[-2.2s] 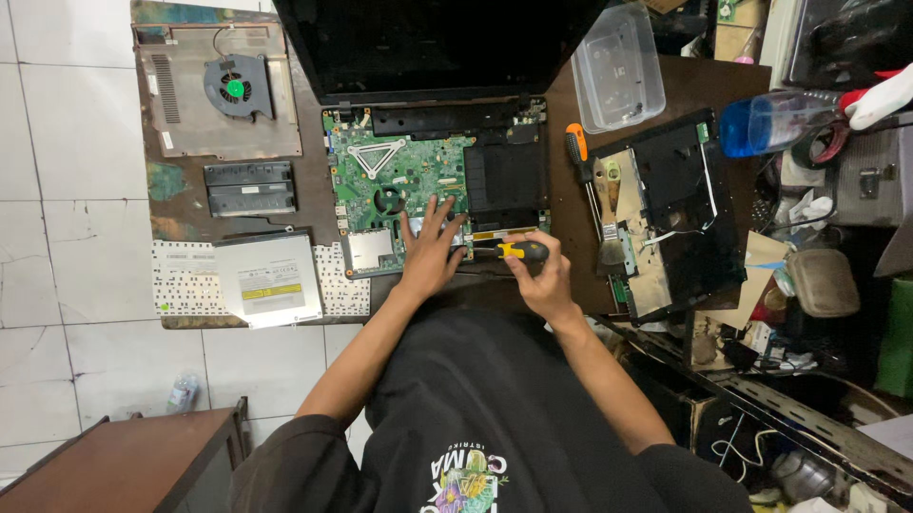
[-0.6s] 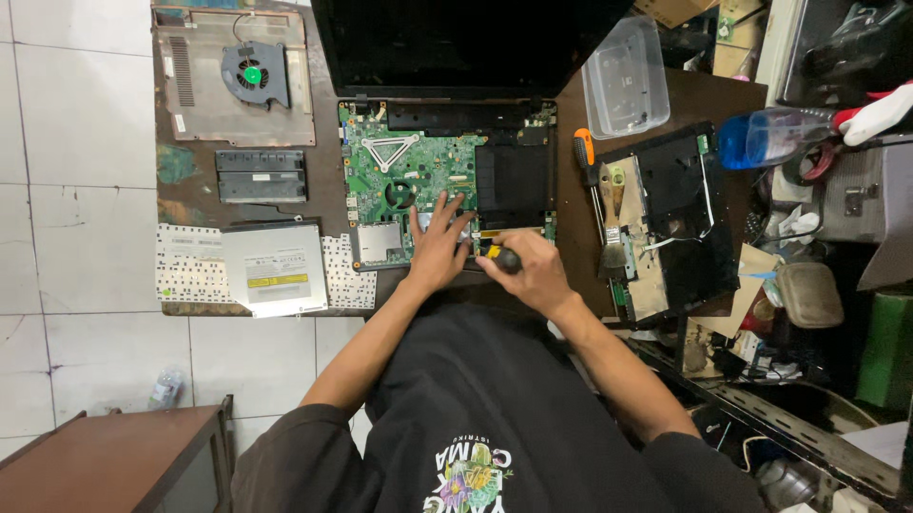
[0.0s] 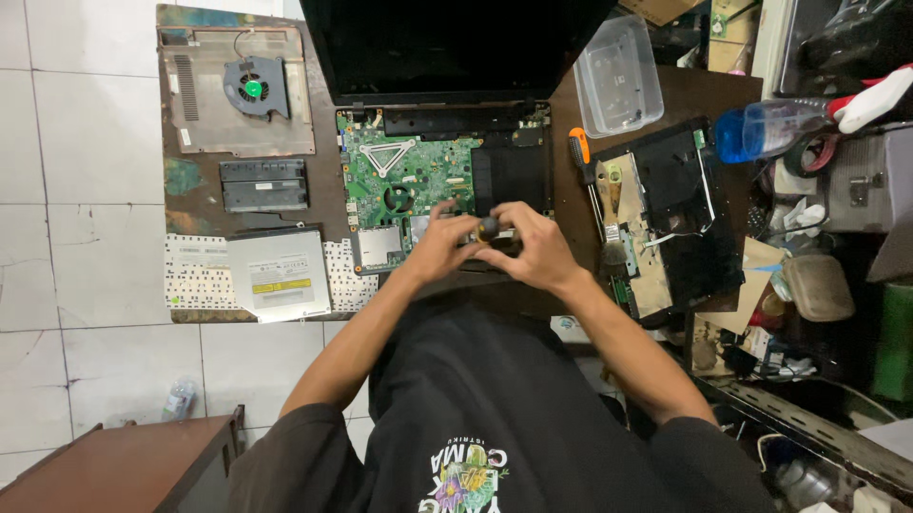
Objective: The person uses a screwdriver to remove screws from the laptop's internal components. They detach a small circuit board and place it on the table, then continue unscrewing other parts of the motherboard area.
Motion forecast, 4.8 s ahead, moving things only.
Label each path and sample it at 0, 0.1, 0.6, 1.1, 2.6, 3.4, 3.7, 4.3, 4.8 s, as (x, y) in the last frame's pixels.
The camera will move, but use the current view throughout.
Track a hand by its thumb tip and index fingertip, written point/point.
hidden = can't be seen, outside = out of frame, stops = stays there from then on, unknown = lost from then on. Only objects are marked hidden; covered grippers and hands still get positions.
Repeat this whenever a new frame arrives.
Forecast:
yellow and black screwdriver: (485, 229) (482, 233) (497, 253) (492, 246) (482, 241) hidden hidden hidden hidden
left hand: (485, 250)/(485, 233) (480, 252)/(485, 240) (496, 268)/(504, 228) (490, 267)/(501, 226) (493, 258)/(497, 223) (510, 262)/(500, 253) (515, 259)/(520, 238) (487, 244)/(488, 242) (458, 252)/(481, 228)
right hand: (477, 250)/(502, 231) (493, 245)/(485, 214) (475, 259)/(505, 248) (496, 263)/(501, 245) (485, 236)/(506, 235) (487, 257)/(506, 250) (504, 254)/(501, 240) (491, 251)/(495, 234) (500, 242)/(505, 244)

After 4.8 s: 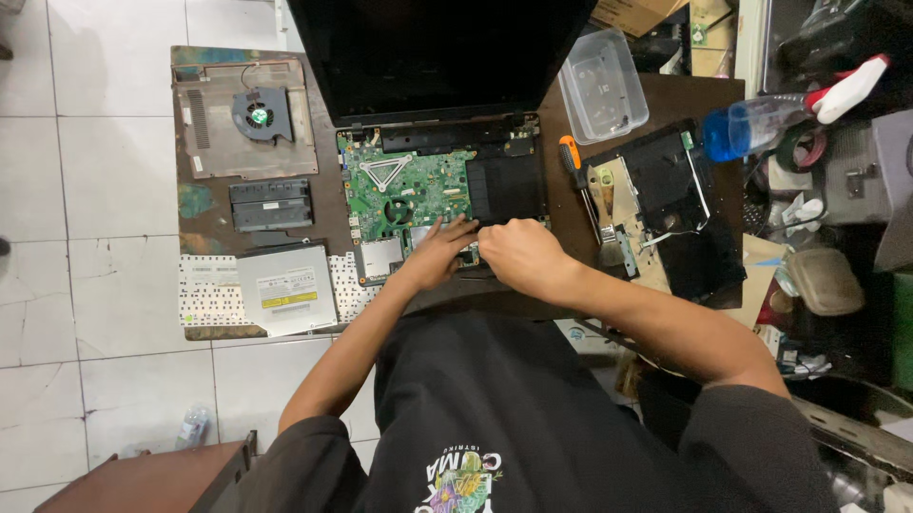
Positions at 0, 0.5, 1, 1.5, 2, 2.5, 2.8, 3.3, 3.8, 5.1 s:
yellow and black screwdriver: hidden (476, 261) (551, 231) (647, 259) (706, 301) (689, 301) (681, 291) (658, 275) (607, 272) (536, 263)
left hand: (457, 262)/(478, 237) (455, 264)/(477, 241) (465, 267)/(481, 240) (584, 274)/(582, 231) (637, 291)/(640, 291) (618, 288)/(612, 286) (617, 285)/(619, 279) (576, 260)/(566, 250) (519, 238)/(521, 226) (471, 263)/(476, 257)
right hand: (495, 247)/(499, 249) (467, 269)/(487, 258) (576, 235)/(584, 227) (701, 264)/(682, 252) (708, 293)/(706, 291) (678, 294)/(681, 292) (670, 287)/(672, 283) (654, 270)/(654, 264) (602, 276)/(610, 259) (520, 272)/(527, 256)

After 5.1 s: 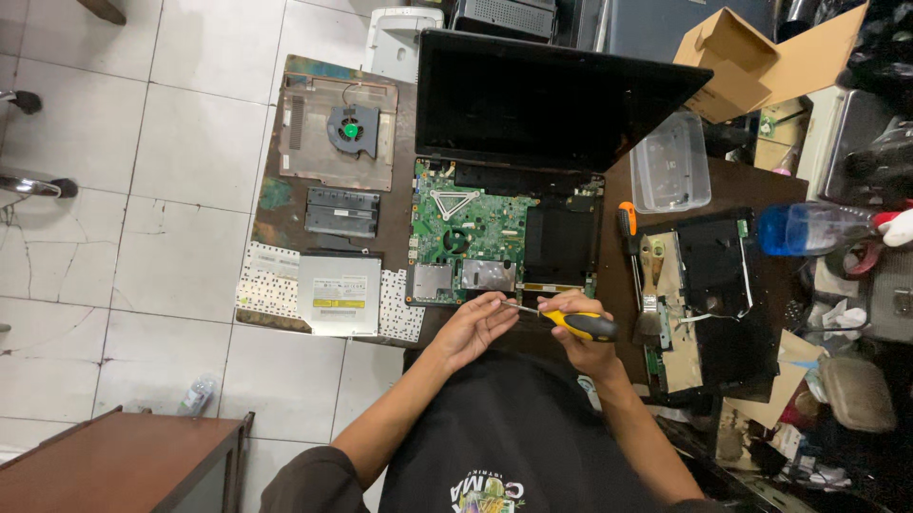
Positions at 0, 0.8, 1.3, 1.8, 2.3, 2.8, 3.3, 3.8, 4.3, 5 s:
yellow and black screwdriver: (568, 321) (574, 310) (576, 318) (523, 315) (521, 316) (521, 317) (552, 317) (555, 325) (571, 324) (572, 329)
left hand: (498, 301)/(504, 297) (492, 290)/(514, 292) (493, 309)/(500, 290) (513, 326)/(518, 296) (514, 332)/(515, 324) (513, 323)/(521, 297) (533, 316)/(540, 317) (533, 314)/(538, 315) (526, 300)/(531, 307) (516, 297)/(522, 301)
right hand: (550, 326)/(560, 312) (558, 315)/(568, 302) (562, 322)/(572, 312) (512, 325)/(515, 315) (513, 333)/(526, 320) (517, 331)/(522, 318) (532, 311)/(542, 313) (533, 316)/(546, 317) (550, 329)/(561, 311) (553, 332)/(562, 315)

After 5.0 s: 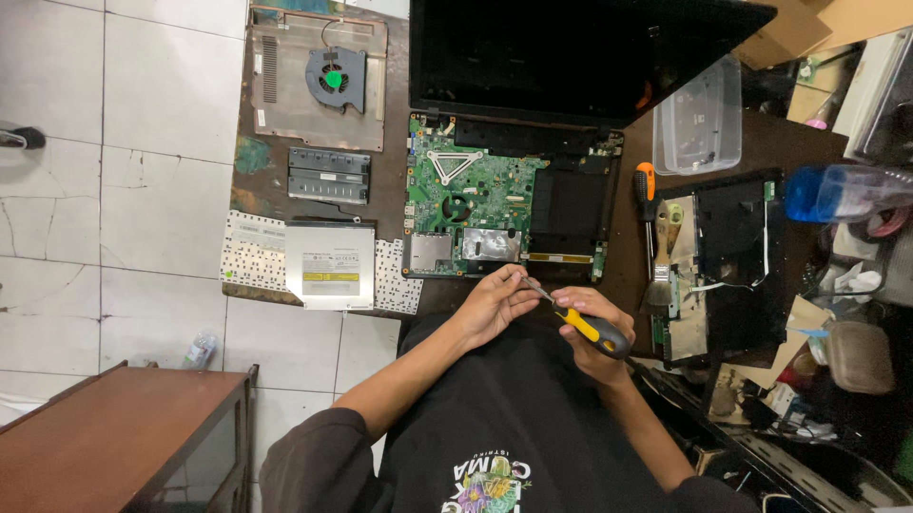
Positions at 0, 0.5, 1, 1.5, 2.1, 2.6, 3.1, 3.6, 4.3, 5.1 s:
yellow and black screwdriver: (581, 322) (586, 324) (587, 330) (603, 323) (614, 320) (613, 322) (614, 322) (607, 315) (593, 308) (585, 288)
left hand: (518, 273)/(525, 277) (524, 280)/(531, 282) (527, 283)/(535, 285) (536, 289)/(543, 290) (531, 283)/(543, 292) (531, 285)/(543, 293) (529, 282)/(545, 292) (469, 263)/(473, 256) (498, 271)/(508, 252) (493, 271)/(505, 257)
right hand: (560, 325)/(571, 306) (564, 326)/(577, 308) (559, 330)/(575, 314) (578, 324)/(605, 316) (591, 323)/(616, 314) (589, 323)/(613, 314) (590, 325)/(614, 316) (587, 316)/(610, 309) (569, 309)/(591, 302) (561, 284)/(581, 281)

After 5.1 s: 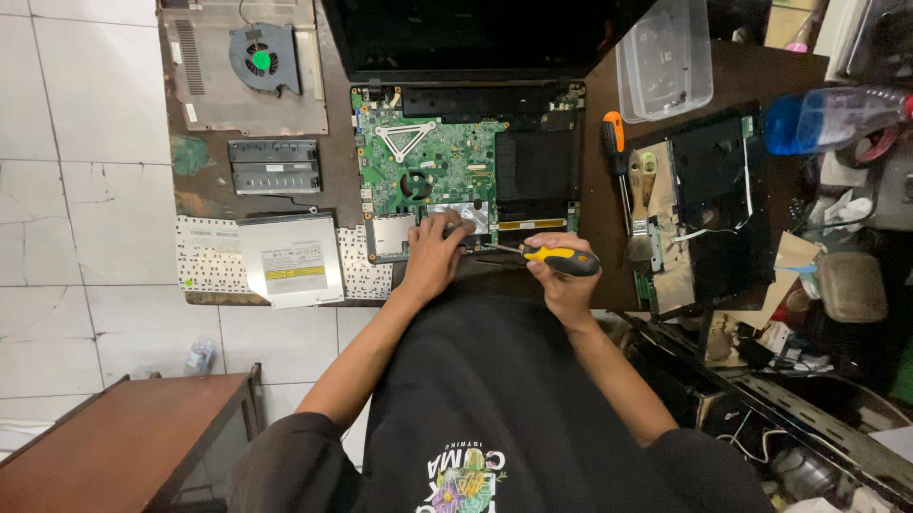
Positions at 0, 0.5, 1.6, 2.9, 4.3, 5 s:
yellow and black screwdriver: (549, 256) (545, 254) (541, 248) (560, 252) (521, 251) (533, 251)
left hand: (461, 247)/(472, 231) (472, 261)/(469, 236) (478, 258)/(475, 251) (471, 254)/(472, 251) (472, 237)/(484, 234) (480, 230)/(485, 231)
right hand: (524, 256)/(546, 250) (521, 253)/(541, 247) (520, 247)/(535, 243) (536, 251)/(553, 247) (495, 253)/(512, 241) (506, 256)/(524, 242)

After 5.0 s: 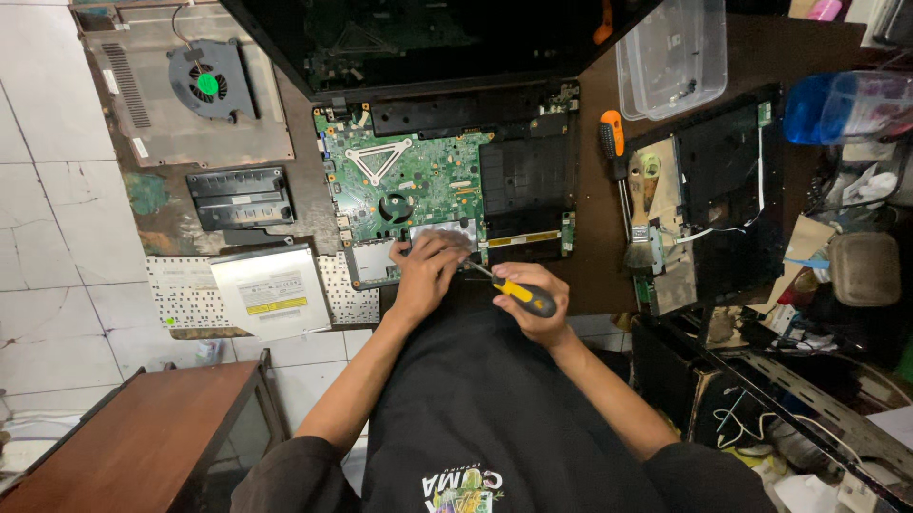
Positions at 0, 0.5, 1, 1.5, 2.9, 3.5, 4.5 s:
yellow and black screwdriver: (516, 291) (521, 281) (518, 279) (522, 267) (525, 269) (523, 268) (517, 305)
left hand: (462, 256)/(468, 257) (450, 257)/(459, 253) (451, 258)/(451, 251) (449, 264)/(450, 255) (445, 263)/(450, 257) (446, 261)/(448, 258) (446, 274)/(445, 262)
right hand: (489, 296)/(507, 281) (506, 283)/(521, 271) (503, 280)/(520, 272) (513, 269)/(524, 252) (513, 271)/(525, 253) (515, 269)/(527, 255) (449, 280)/(449, 280)

